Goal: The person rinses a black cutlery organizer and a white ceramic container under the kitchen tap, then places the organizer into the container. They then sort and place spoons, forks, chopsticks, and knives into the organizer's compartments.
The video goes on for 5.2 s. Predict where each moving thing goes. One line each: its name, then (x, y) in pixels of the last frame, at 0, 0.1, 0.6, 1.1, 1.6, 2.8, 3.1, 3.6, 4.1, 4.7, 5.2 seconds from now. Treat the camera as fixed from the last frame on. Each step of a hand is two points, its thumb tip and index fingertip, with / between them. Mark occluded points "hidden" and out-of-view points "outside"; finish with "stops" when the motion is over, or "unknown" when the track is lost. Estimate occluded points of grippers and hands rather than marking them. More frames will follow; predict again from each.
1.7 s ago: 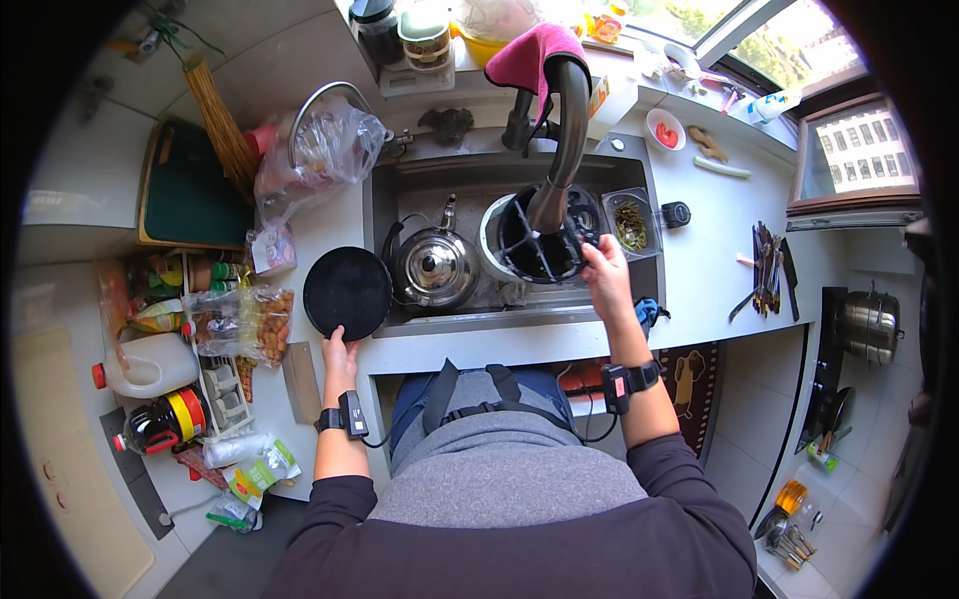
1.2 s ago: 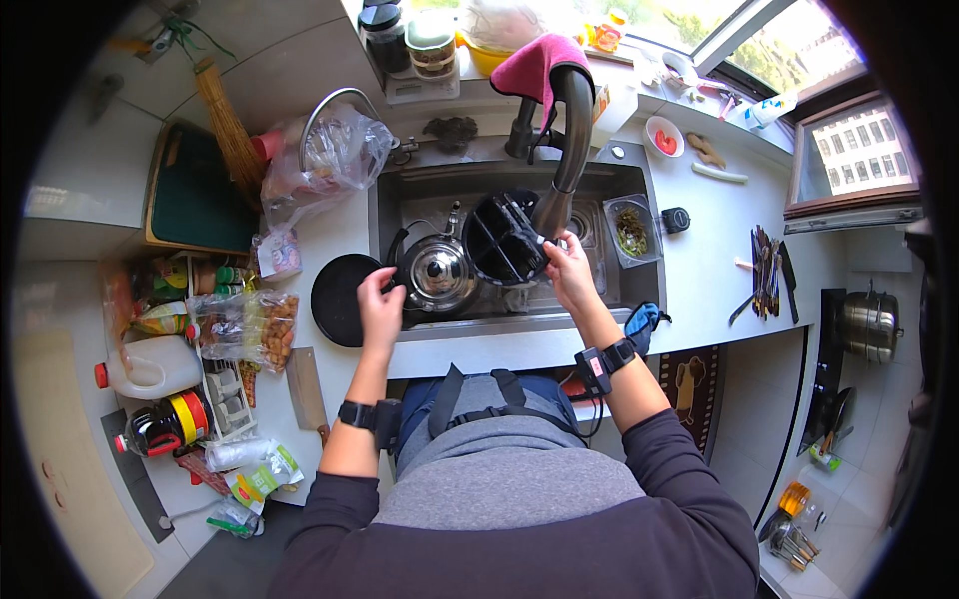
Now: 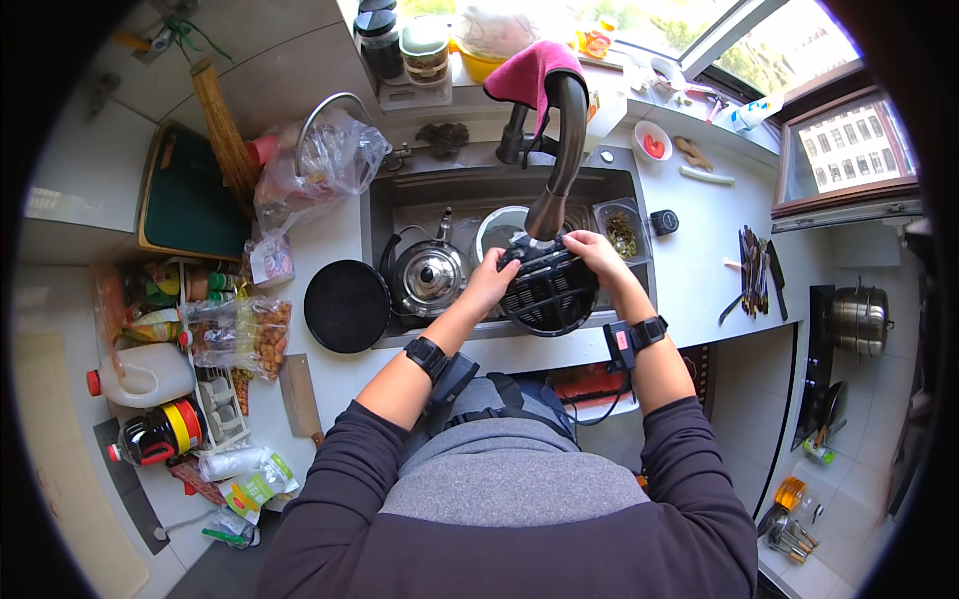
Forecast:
black cutlery organizer: (545, 283) (530, 282) (510, 272) (546, 247) (501, 252) (509, 249) (477, 248) (529, 258) (525, 267) (497, 241) (534, 246)
left hand: (516, 262)/(512, 263) (505, 248)/(499, 250) (472, 241)/(474, 250) (493, 242)/(507, 242) (445, 258)/(461, 260) (464, 243)/(473, 244) (440, 242)/(449, 248) (492, 266)/(493, 259) (482, 249)/(483, 254) (472, 244)/(477, 234) (508, 250)/(514, 241)
right hand: (561, 237)/(558, 243) (546, 238)/(543, 240) (542, 222)/(533, 226) (582, 265)/(589, 232) (526, 263)/(542, 231) (541, 277)/(547, 233) (541, 263)/(546, 245) (564, 257)/(568, 240) (559, 274)/(561, 250) (547, 247)/(557, 227) (572, 259)/(568, 252)

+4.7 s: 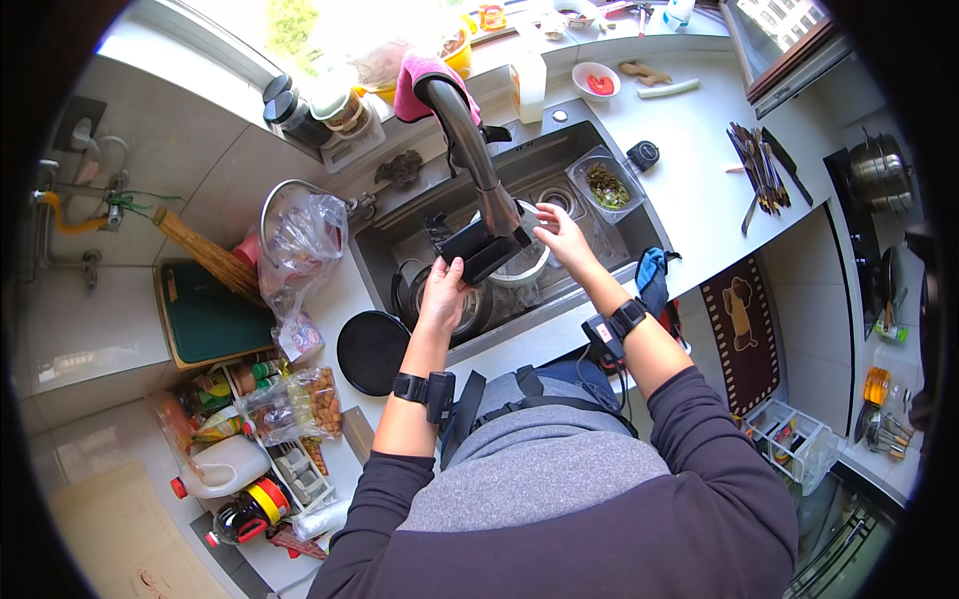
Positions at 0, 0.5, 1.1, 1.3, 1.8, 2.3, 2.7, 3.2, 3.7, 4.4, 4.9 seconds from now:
black cutlery organizer: (481, 246) (520, 235) (499, 245) (498, 242) (549, 231) (494, 271) (482, 255) (529, 243) (522, 247) (482, 245) (517, 226)
left hand: (458, 258)/(461, 246) (495, 250)/(498, 239) (474, 285)/(476, 272) (485, 285)/(482, 267) (512, 272)/(516, 265) (450, 261)/(467, 257) (469, 294)/(455, 258) (535, 294)/(536, 254) (524, 292)/(553, 274) (484, 289)/(505, 282) (507, 277)/(526, 272)
right hand: (532, 231)/(535, 207) (562, 232)/(557, 226) (530, 241)/(528, 243) (531, 239)/(536, 228) (569, 239)/(582, 211) (535, 268)/(533, 236) (529, 233)/(520, 234) (582, 232)/(576, 231) (569, 252)/(564, 249) (518, 264)/(505, 259) (551, 225)/(526, 228)

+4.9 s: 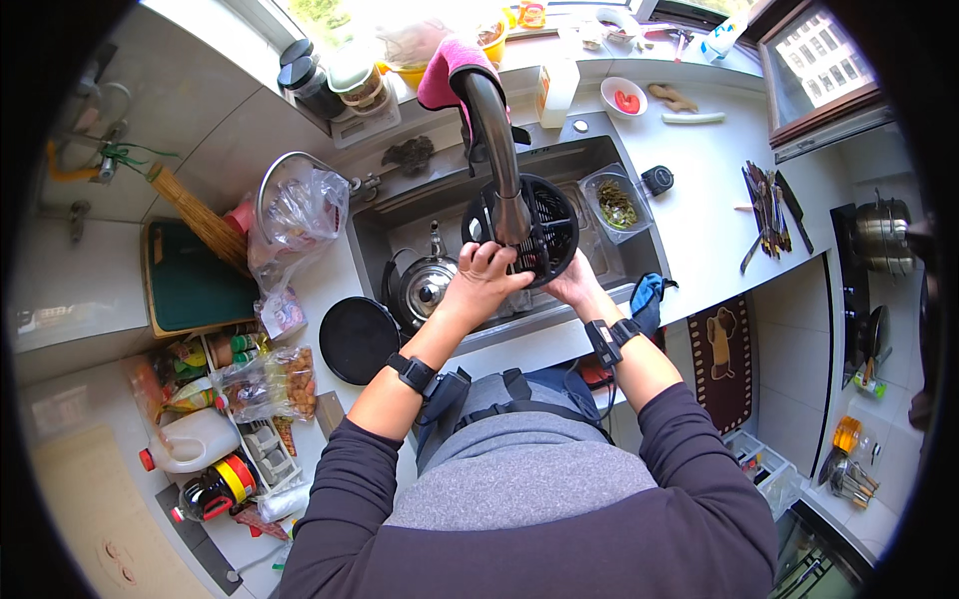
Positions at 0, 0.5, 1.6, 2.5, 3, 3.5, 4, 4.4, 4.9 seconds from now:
black cutlery organizer: (523, 232) (507, 238) (506, 272) (485, 245) (499, 245) (412, 256) (355, 270) (372, 263) (333, 292)
white ribbed ceramic container: (526, 243) (526, 243) (526, 243) (526, 243) (526, 243) (526, 243) (484, 267) (481, 291) (474, 327)
left hand: (507, 283)/(527, 282) (493, 286)/(522, 283) (496, 325)/(523, 321) (500, 279)/(509, 259) (463, 239)/(464, 226) (373, 276)/(369, 269) (341, 307)/(330, 306) (359, 296)/(347, 290) (348, 299)/(342, 288)
right hand: (556, 236)/(531, 235) (533, 240)/(505, 246) (533, 266)/(508, 271) (545, 256)/(531, 265) (577, 247)/(568, 232) (521, 288)/(514, 266) (536, 256)/(538, 246) (554, 255)/(558, 249) (545, 266)/(546, 258)

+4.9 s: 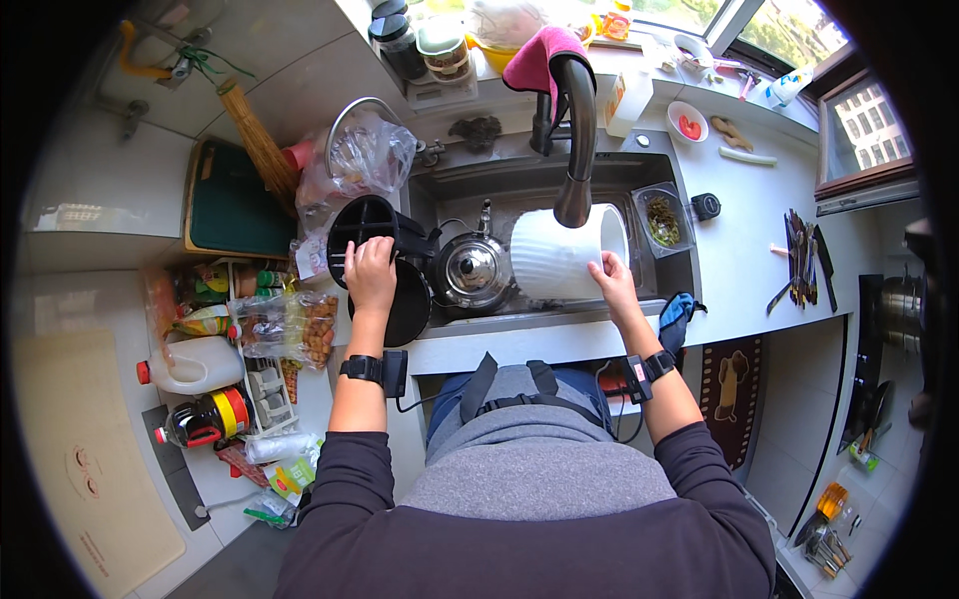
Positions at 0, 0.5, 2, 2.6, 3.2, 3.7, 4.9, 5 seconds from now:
black cutlery organizer: (378, 243) (354, 240) (356, 232) stops
white ribbed ceramic container: (569, 253) (558, 241) (575, 199) (586, 219) (558, 215) (584, 213) (657, 197) (654, 198)
left hand: (391, 254)/(388, 241) (385, 255)/(374, 234) (547, 242)/(538, 223) (561, 266)/(551, 231) (566, 271)/(548, 243) (533, 234)/(531, 230) (550, 249)/(543, 245) (548, 247)/(541, 248)
right hand: (587, 263)/(589, 256) (601, 243)/(600, 241) (594, 277)/(579, 269) (626, 296)/(612, 290) (571, 246)/(576, 247) (584, 268)/(569, 245) (601, 301)/(599, 298) (599, 304)/(597, 301)

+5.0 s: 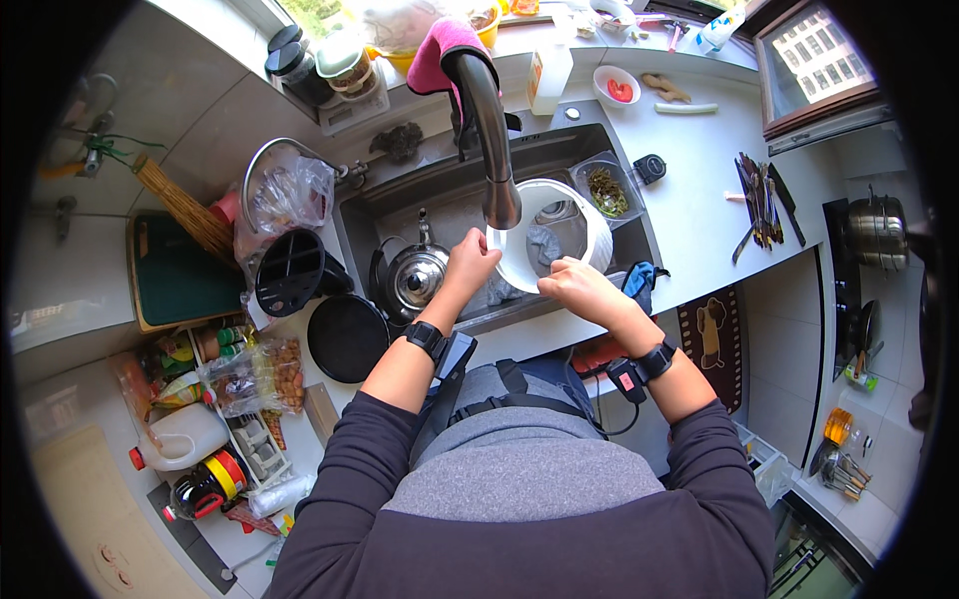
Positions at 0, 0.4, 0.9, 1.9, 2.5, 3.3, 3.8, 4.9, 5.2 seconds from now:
white ribbed ceramic container: (551, 235) (527, 249) (528, 258) (515, 241) (496, 243) (471, 241) (510, 235) (553, 240) (558, 231)
left hand: (491, 246)/(484, 248) (484, 231)/(480, 207) (508, 265)/(501, 231) (491, 285)/(492, 269) (455, 229)/(471, 227) (493, 299)/(500, 282) (502, 286)/(501, 265) (331, 347)/(328, 347) (338, 353)/(334, 344)
right hand: (553, 296)/(550, 293) (561, 302)/(556, 301) (523, 214)/(514, 216) (568, 225)/(559, 227) (541, 251)/(537, 238) (513, 135)/(511, 123) (564, 226)/(557, 214) (573, 288)/(554, 261) (579, 279)/(562, 256)

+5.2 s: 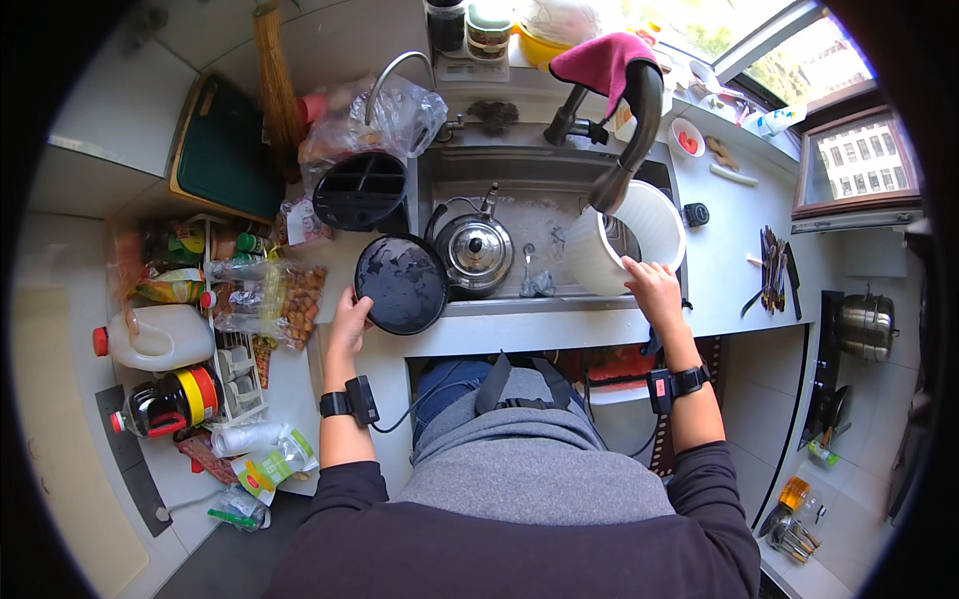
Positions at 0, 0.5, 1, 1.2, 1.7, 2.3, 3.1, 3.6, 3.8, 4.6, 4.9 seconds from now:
white ribbed ceramic container: (625, 238) (655, 242) (678, 245) (675, 250) (672, 252) (669, 256) (707, 238) (662, 264) (661, 267) (630, 309) (637, 313)
round black base with white underside: (400, 283) (524, 227) (549, 268) (556, 269) (555, 267) (567, 241) (587, 245) (593, 261) (588, 264) (620, 309) (627, 316)
left hand: (369, 295)/(364, 285) (511, 277)/(507, 252) (522, 306)/(542, 289) (529, 307)/(547, 289) (539, 306)/(551, 284) (549, 281)/(553, 255) (581, 240)/(564, 244) (577, 240)/(589, 243) (575, 240)/(594, 247) (545, 302)/(556, 311) (552, 277)/(549, 271)
right hand: (630, 285)/(624, 259) (638, 287)/(633, 271) (659, 291)/(649, 280) (660, 295)/(651, 283) (656, 306)/(655, 289) (659, 306)/(659, 287) (708, 290)/(722, 272) (676, 315)/(688, 296) (671, 321)/(682, 299) (608, 370)/(608, 339) (631, 350)/(634, 324)

